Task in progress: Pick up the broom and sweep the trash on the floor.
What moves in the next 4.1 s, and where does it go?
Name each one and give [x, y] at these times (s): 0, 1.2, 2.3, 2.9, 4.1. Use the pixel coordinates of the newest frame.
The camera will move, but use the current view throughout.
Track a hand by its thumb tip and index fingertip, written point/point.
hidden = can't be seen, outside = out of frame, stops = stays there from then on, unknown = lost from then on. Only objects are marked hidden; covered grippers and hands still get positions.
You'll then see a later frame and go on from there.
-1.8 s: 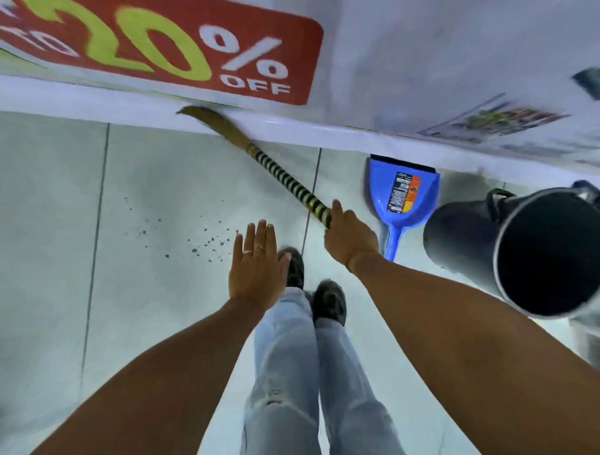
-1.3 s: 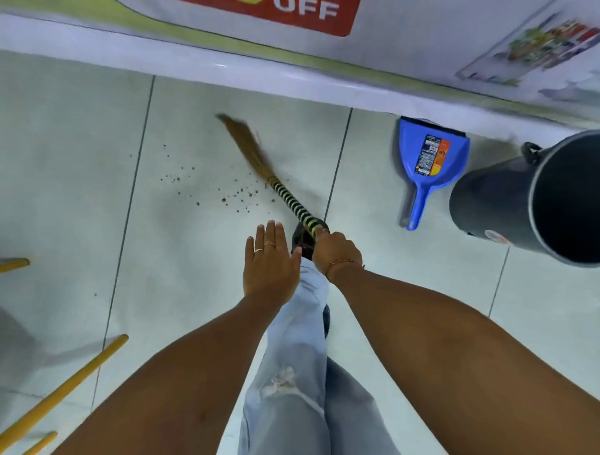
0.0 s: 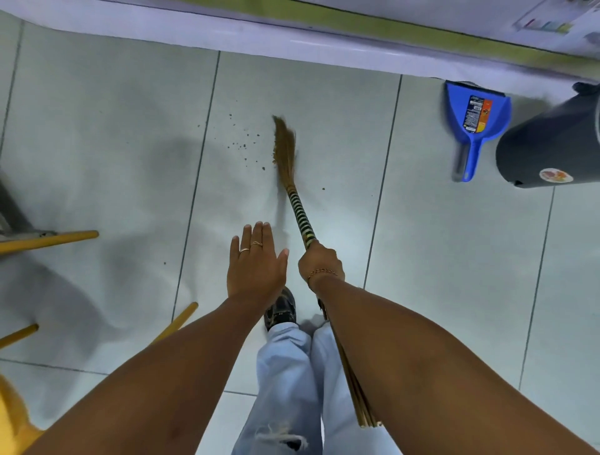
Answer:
straw broom with striped handle: [301, 217] [273, 233] [311, 35] [321, 42] [161, 196]
brown trash crumbs: [249, 148] [250, 149] [248, 55] [252, 65] [213, 134]
left hand: [285, 246]/[263, 219] [230, 267]/[208, 249] [276, 88]/[245, 78] [285, 87]/[257, 78] [99, 198]/[84, 175]
right hand: [308, 253]/[313, 247] [273, 265]/[277, 263] [336, 79]/[337, 86] [369, 104]/[353, 96] [181, 240]/[191, 244]

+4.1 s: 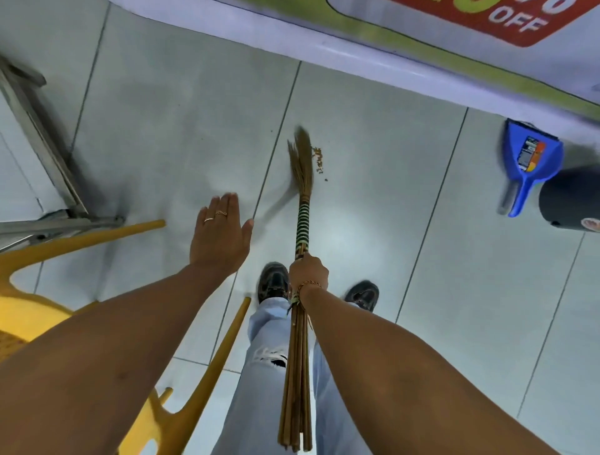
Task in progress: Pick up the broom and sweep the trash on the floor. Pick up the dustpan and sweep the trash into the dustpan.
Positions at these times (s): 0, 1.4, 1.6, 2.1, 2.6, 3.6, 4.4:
straw broom with striped handle: [303, 228] [294, 220] [292, 213] [302, 206] [417, 221] outside [553, 210]
brown trash crumbs: [319, 159] [308, 142] [300, 133] [276, 124] stops
left hand: [248, 223]/[230, 199] [230, 231]/[214, 206] [232, 236]/[215, 211] [260, 233]/[243, 207] [394, 257]/[376, 227] outside [528, 196]/[517, 178]
right hand: [300, 263]/[300, 264] [288, 245]/[290, 249] [287, 238]/[288, 244] [305, 239]/[303, 240] [433, 271]/[424, 254] outside [549, 246]/[540, 253]

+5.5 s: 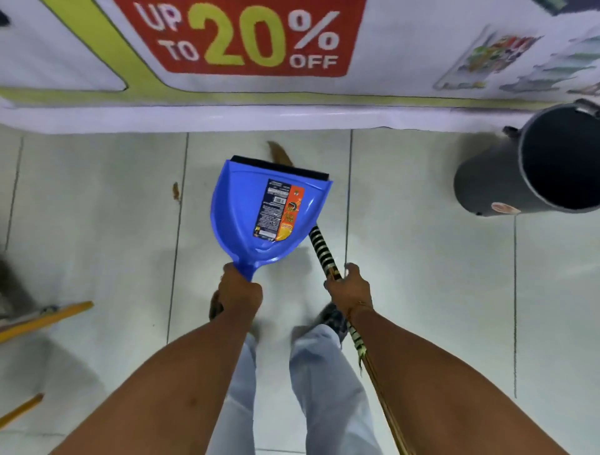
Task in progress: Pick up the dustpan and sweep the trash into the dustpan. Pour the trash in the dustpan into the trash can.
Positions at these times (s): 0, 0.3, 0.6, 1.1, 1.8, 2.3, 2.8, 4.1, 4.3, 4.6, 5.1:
straw broom with striped handle: [322, 249] [236, 246] [180, 217] [216, 208] [256, 222] [239, 244] [240, 230] [553, 208] [572, 197] [584, 199] [579, 178]
blue plastic dustpan: [265, 214] [180, 223] [110, 235] [158, 244] [149, 236] [145, 236] [143, 207] [547, 139] [596, 154] outside [599, 128]
brown trash crumbs: [175, 191] [175, 191] [175, 191] [175, 191] [153, 241] [148, 243] [153, 213] [505, 156] [553, 174] hidden hidden
left hand: [250, 289]/[237, 269] [163, 294]/[149, 281] [101, 301]/[88, 292] [148, 284]/[136, 273] [130, 277]/[118, 261] [126, 279]/[112, 261] [121, 265]/[113, 245] [506, 140]/[511, 113] [570, 133]/[559, 126] [596, 129]/[567, 140] [555, 139]/[544, 124]
right hand: [326, 281]/[343, 269] [235, 263]/[242, 281] [183, 239]/[201, 228] [226, 230]/[233, 221] [267, 244]/[270, 238] [256, 263]/[257, 255] [248, 270]/[255, 260] [576, 222]/[561, 225] outside/[586, 225] outside/[593, 220] outside

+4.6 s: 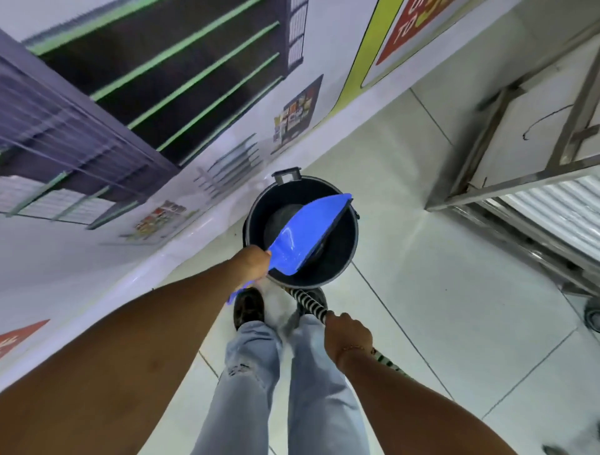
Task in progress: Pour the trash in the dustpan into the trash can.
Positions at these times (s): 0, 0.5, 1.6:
straw broom with striped handle: [312, 305] [288, 307] [95, 328]
blue plastic dustpan: [305, 233] [272, 247] [114, 383]
left hand: [270, 254]/[259, 272] [231, 313]/[219, 292] [91, 454]/[88, 435]
right hand: [336, 323]/[334, 314] [324, 328]/[320, 314] [123, 308]/[115, 302]

